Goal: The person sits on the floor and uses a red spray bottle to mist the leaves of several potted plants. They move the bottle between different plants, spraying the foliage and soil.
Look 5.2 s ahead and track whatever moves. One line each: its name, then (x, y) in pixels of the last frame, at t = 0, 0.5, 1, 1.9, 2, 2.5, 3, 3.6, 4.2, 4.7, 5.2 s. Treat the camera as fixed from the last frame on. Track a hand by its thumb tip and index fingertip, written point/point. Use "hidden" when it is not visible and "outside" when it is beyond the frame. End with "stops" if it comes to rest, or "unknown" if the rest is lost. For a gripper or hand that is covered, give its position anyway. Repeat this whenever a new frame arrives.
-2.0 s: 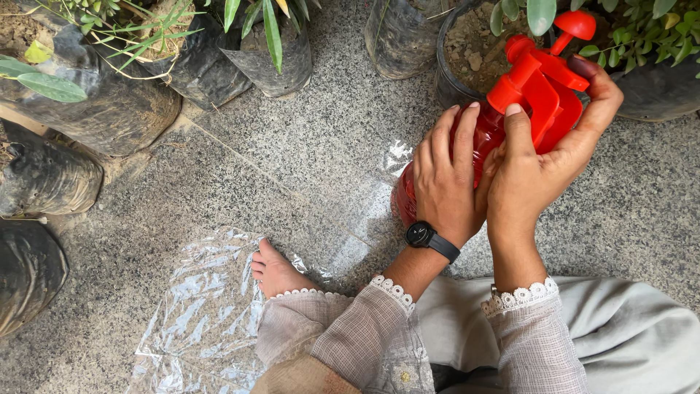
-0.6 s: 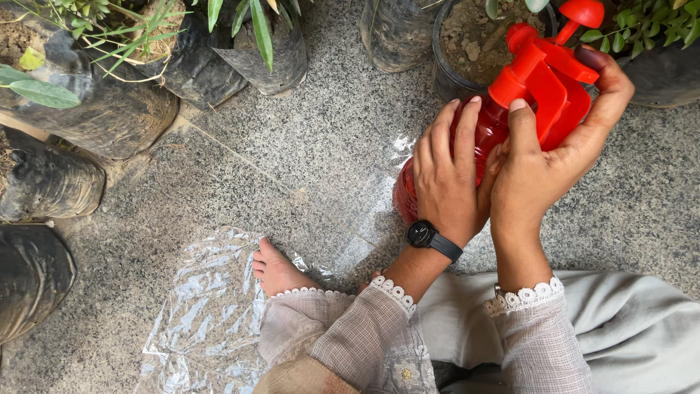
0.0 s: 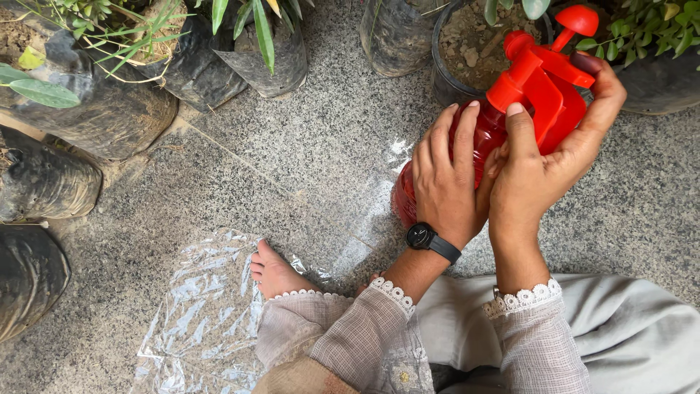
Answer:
left hand: (498, 151)/(467, 107) (502, 151)/(470, 105) (500, 150)/(469, 105) (499, 147)/(468, 104) (499, 148)/(468, 105) (499, 149)/(470, 101) (503, 149)/(474, 105) (506, 149)/(478, 99) (507, 149)/(479, 100) stops
right hand: (513, 113)/(576, 74) (514, 113)/(583, 73) (513, 111)/(581, 73) (512, 110)/(579, 70) (512, 110)/(579, 71) (514, 112)/(577, 72) (520, 115)/(587, 74) (524, 111)/(587, 75) (524, 111)/(588, 76) (526, 113)/(593, 78) (531, 112)/(597, 78)

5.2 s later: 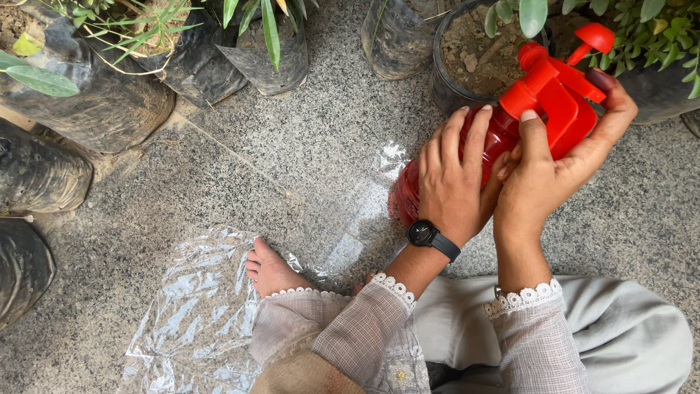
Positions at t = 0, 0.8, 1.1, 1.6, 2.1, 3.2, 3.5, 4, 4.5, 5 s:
red pump spray bottle: (495, 136) (511, 129) (509, 123) (507, 125) (508, 120) (503, 122) (503, 123) (575, 154) (620, 202) (593, 169)
left hand: (507, 154)/(484, 105) (521, 143)/(506, 95) (522, 133)/(506, 85) (515, 130)/(504, 83) (519, 128)/(505, 81) (516, 130)/(503, 81) (516, 131)/(502, 82) (596, 162)/(588, 104) (615, 206)/(590, 142) (567, 139)/(624, 73)
right hand: (528, 118)/(590, 87) (553, 114)/(625, 71) (555, 104)/(619, 62) (551, 99)/(625, 56) (554, 95)/(609, 59) (547, 93)/(602, 59) (547, 92)/(603, 59) (637, 121)/outside (657, 131)/(680, 113) (677, 73)/(633, 80)

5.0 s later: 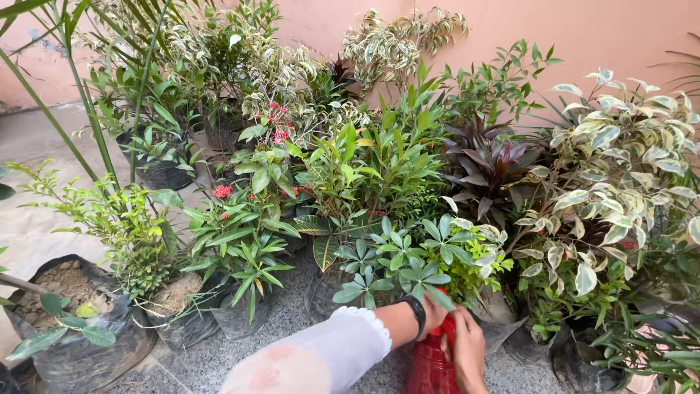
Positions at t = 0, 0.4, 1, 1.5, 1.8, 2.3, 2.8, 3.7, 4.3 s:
red pump spray bottle: (433, 359) (428, 331) (429, 295) (441, 304) (435, 318) (444, 317) (449, 331) hidden hidden
left hand: (422, 335)/(447, 298) (440, 289)/(462, 256) (463, 219)/(470, 203) (471, 226)/(474, 212) (467, 233)/(467, 221) (466, 237)/(463, 226) (470, 241)/(465, 231) stops
right hand: (456, 311)/(445, 307) (462, 276)/(445, 286) (464, 233)/(452, 233) (482, 238)/(468, 236) (473, 241)/(472, 234) (483, 239)/(478, 233) (486, 248)/(482, 241) (490, 254)/(485, 243) (491, 255)/(486, 245)

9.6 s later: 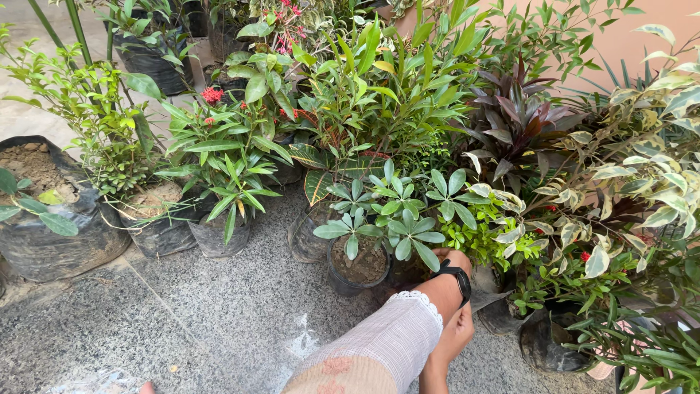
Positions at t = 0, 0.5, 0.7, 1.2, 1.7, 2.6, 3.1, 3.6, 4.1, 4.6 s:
red pump spray bottle: hidden hidden hidden hidden hidden (518, 288) (552, 201) (661, 219) (598, 281) (542, 292)
left hand: (444, 283)/(440, 272) (442, 284)/(440, 272) (444, 283)/(440, 271) (444, 285)/(442, 273) (450, 287)/(445, 278) (483, 244)/(482, 220) (502, 157)/(500, 127) (557, 195)/(551, 171) (582, 237)/(579, 216) (559, 258)/(580, 246)
right hand: (460, 296)/(452, 286) (460, 298)/(456, 284) (460, 298)/(456, 285) (459, 298)/(456, 285) (460, 304)/(459, 290) (505, 222)/(493, 223) (525, 103)/(515, 138) (586, 148)/(610, 162) (609, 209)/(605, 238) (587, 253)/(565, 256)

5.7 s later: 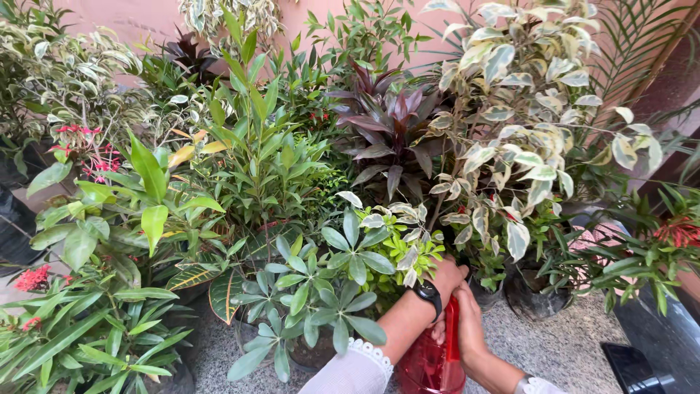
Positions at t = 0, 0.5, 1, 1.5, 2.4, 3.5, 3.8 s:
left hand: (459, 277)/(459, 269) (454, 283)/(461, 272) (451, 287)/(463, 264) (452, 283)/(462, 264) (440, 298)/(458, 265) (439, 293)/(453, 263) (434, 301)/(453, 263)

